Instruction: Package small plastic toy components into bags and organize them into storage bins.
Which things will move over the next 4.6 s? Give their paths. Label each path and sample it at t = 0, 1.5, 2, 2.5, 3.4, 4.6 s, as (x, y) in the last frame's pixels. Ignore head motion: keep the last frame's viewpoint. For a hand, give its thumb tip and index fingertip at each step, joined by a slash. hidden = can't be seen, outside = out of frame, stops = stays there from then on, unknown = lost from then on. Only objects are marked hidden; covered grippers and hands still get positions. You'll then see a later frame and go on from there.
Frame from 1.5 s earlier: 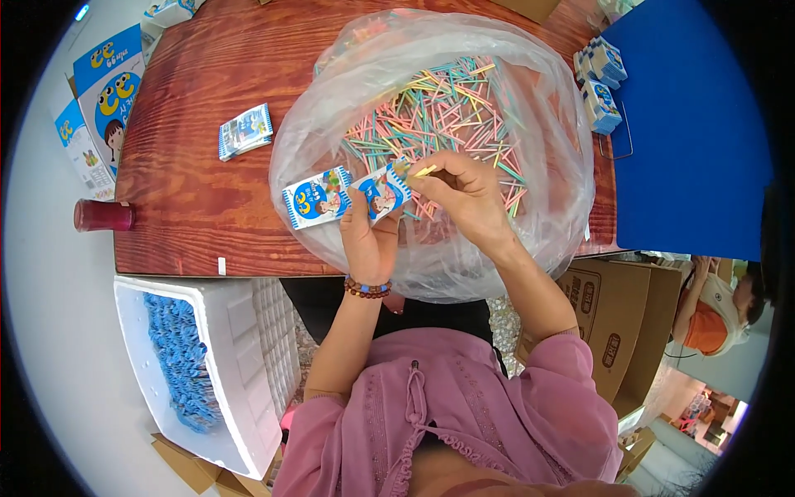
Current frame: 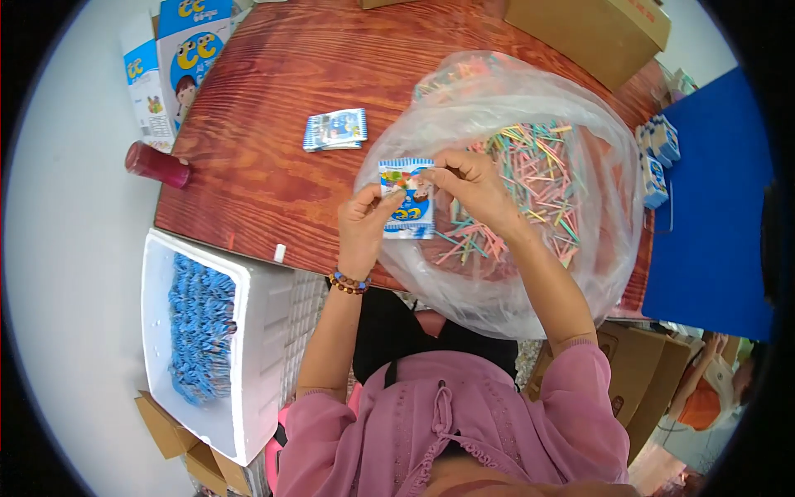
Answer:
blue and white cartoon pouch: (406, 194) (335, 162) stops
blue and white cartoon pouch: hidden (392, 196) (403, 194) (444, 227) (425, 245) (430, 243)
left hand: (397, 194)/(399, 188) (379, 210)/(371, 203) (382, 197)/(379, 183) (415, 218)/(417, 210) (393, 236)/(404, 231) (401, 232)/(411, 229)
right hand: (429, 176)/(426, 182) (411, 185)/(417, 163) (432, 185)/(429, 193) (461, 223)/(464, 232) (504, 184)/(513, 178) (492, 182)/(499, 172)

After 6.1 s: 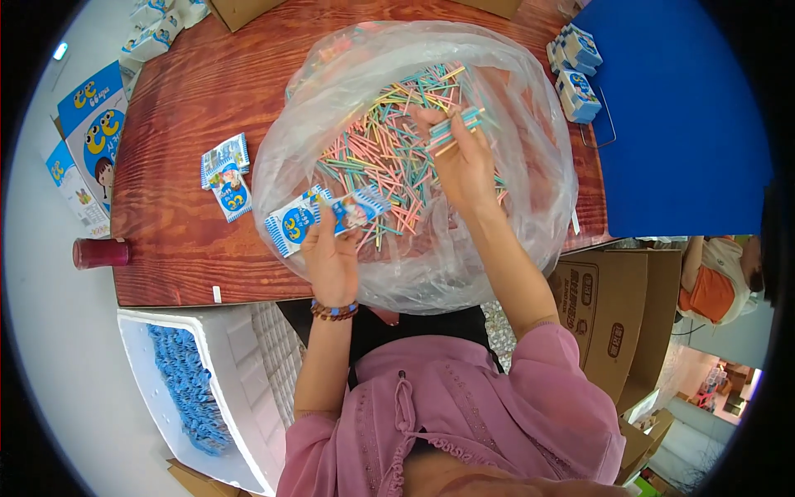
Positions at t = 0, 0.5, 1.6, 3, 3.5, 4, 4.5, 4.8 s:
blue and white cartoon pouch: (354, 209) (363, 199) (327, 180) (234, 190) stops
blue and white cartoon pouch: (298, 220) (298, 220) (298, 220) (314, 214) (307, 212) (326, 227) (318, 226) (330, 238)
bunch of pastel sticks: (455, 129) (420, 164) hidden hidden hidden hidden hidden hidden
left hand: (323, 214)/(334, 209) (338, 199)/(353, 199) (304, 207)/(309, 183) (248, 210)/(221, 196) (295, 212)/(298, 204) (297, 228)/(306, 224) (288, 234)/(299, 229) (299, 233)/(309, 224)
right hand: (455, 116)/(439, 111) (427, 155)/(414, 144) (346, 177)/(338, 169) (333, 203)/(330, 179) (328, 195)/(326, 193) (346, 203)/(350, 214) (350, 242)/(344, 210) (351, 260)/(335, 245)

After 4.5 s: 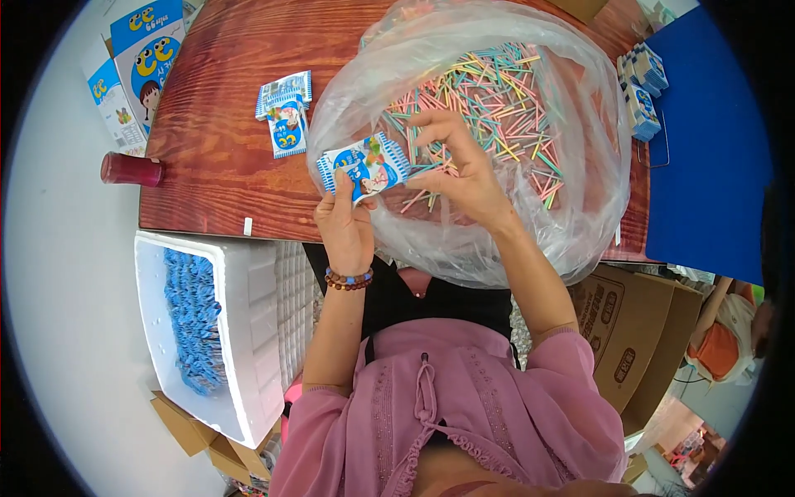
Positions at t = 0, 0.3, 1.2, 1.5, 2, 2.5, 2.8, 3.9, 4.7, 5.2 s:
blue and white cartoon pouch: (373, 173) (381, 188) (343, 196) (346, 196) (347, 198) (345, 197) (349, 198) (350, 198) (426, 153) (415, 157)
bunch of pastel sticks: hidden hidden hidden hidden hidden (481, 108) (482, 106) (505, 107) (529, 101) (514, 102)
left hand: (341, 174)/(354, 171) (352, 175)/(365, 169) (315, 195)/(330, 190) (317, 192)/(333, 188) (314, 197)/(329, 190) (318, 196)/(332, 189) (322, 196)/(336, 188) (326, 191)/(341, 181) (397, 146)/(410, 151) (391, 150)/(407, 150)
right hand: (408, 192)/(408, 157) (403, 211)/(390, 192) (443, 161)/(444, 155) (447, 149)/(452, 128) (451, 146)/(449, 127) (471, 113)/(467, 105) (474, 112)/(469, 101) (495, 108)/(488, 105) (545, 86)/(527, 77) (517, 85)/(495, 81)

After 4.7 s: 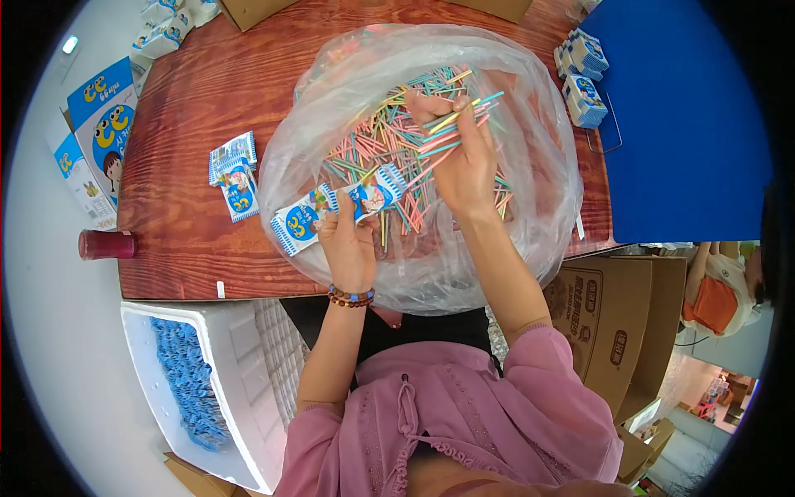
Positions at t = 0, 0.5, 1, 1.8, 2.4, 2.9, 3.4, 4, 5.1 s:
blue and white cartoon pouch: (371, 193) (364, 197) (417, 199) (378, 197) (371, 195) (372, 191) (323, 201) (343, 214) (375, 206)
bunch of pastel sticks: (455, 127) (446, 127) (432, 139) (440, 166) (434, 177) (410, 178) hidden hidden hidden
left hand: (338, 196)/(351, 198) (334, 200)/(349, 197) (399, 187)/(410, 187) (357, 194)/(371, 189) (345, 194)/(366, 186) (345, 194)/(364, 184) (299, 217)/(317, 201) (316, 221)/(330, 203) (323, 223)/(323, 199)
right hand: (469, 107)/(448, 103) (446, 108)/(424, 110) (445, 113)/(422, 112) (442, 161)/(423, 143) (431, 175)/(420, 164) (404, 178)/(391, 157) (403, 187)/(410, 186) (416, 175)/(415, 169) (392, 199)/(389, 193)

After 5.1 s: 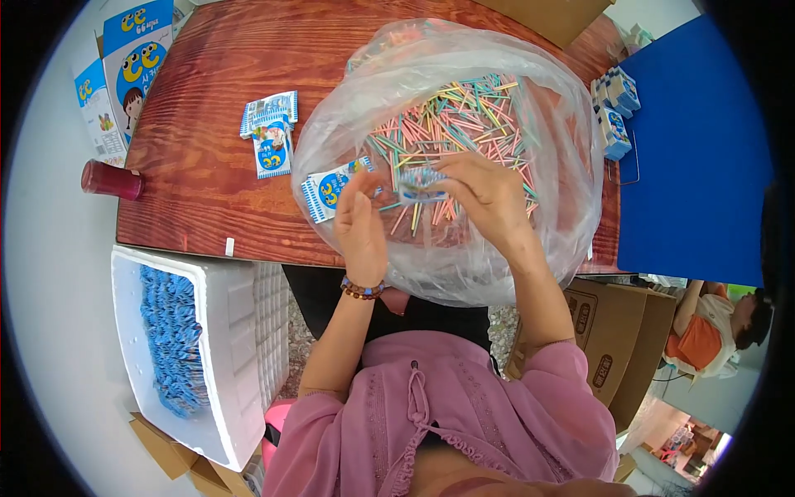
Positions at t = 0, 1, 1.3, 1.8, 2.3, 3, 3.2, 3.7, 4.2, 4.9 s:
blue and white cartoon pouch: (424, 186) (271, 161) (273, 154) (274, 154) (274, 154) (274, 154) (274, 154) (274, 154) (274, 154) hidden
blue and white cartoon pouch: (333, 190) (333, 190) (333, 190) (333, 190) (333, 190) (333, 190) (333, 190) (333, 190) (344, 184) (271, 153)
pink stick: hidden hidden hidden hidden (435, 153) (453, 168) (446, 180) (462, 175) hidden hidden
left hand: (363, 193)/(366, 170) (273, 170)/(258, 156) (277, 172)/(251, 151) (292, 178)/(268, 158) (424, 172)/(424, 145) (444, 189)/(447, 183) (438, 195)/(440, 191) (419, 190)/(419, 174) (325, 199)/(321, 186) (270, 158)/(252, 162)
right hand: (441, 183)/(438, 177) (276, 138)/(285, 136) (322, 128)/(329, 125) (446, 155)/(446, 150) (449, 168)/(448, 168) (459, 148)/(451, 147) (464, 161)/(459, 162) (478, 159)/(478, 164) (472, 162)/(473, 167) (485, 162)/(487, 168)

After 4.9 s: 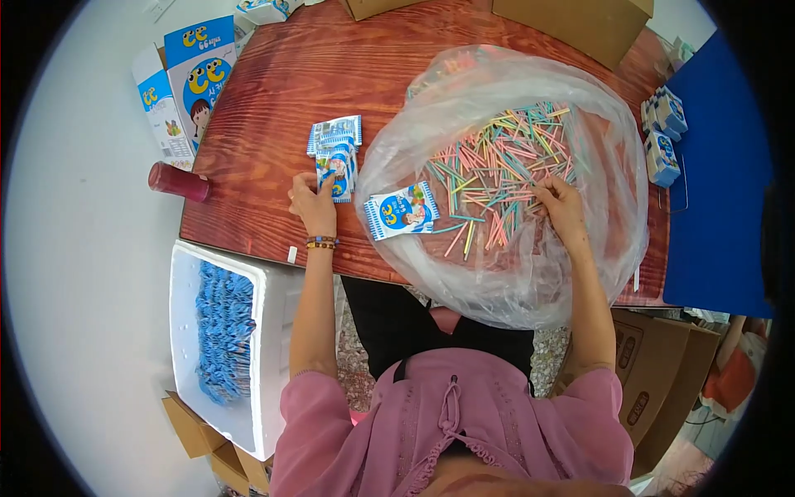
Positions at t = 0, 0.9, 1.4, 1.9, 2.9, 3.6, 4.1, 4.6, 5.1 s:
blue and white cartoon pouch: (401, 210) (389, 198) (409, 201) (416, 214) (424, 233) stops
left hand: (332, 177)/(315, 179) (376, 205)/(368, 199) (395, 198)/(398, 195) (392, 204)/(398, 198) (400, 221)/(404, 212) stops
right hand: (536, 188)/(537, 194) (414, 185)/(421, 180) (431, 199)/(431, 203) (464, 209)/(463, 199) (514, 170)/(515, 153) (512, 130)/(519, 109) (507, 139)/(516, 123) (513, 134)/(514, 118) (534, 130)/(536, 122)

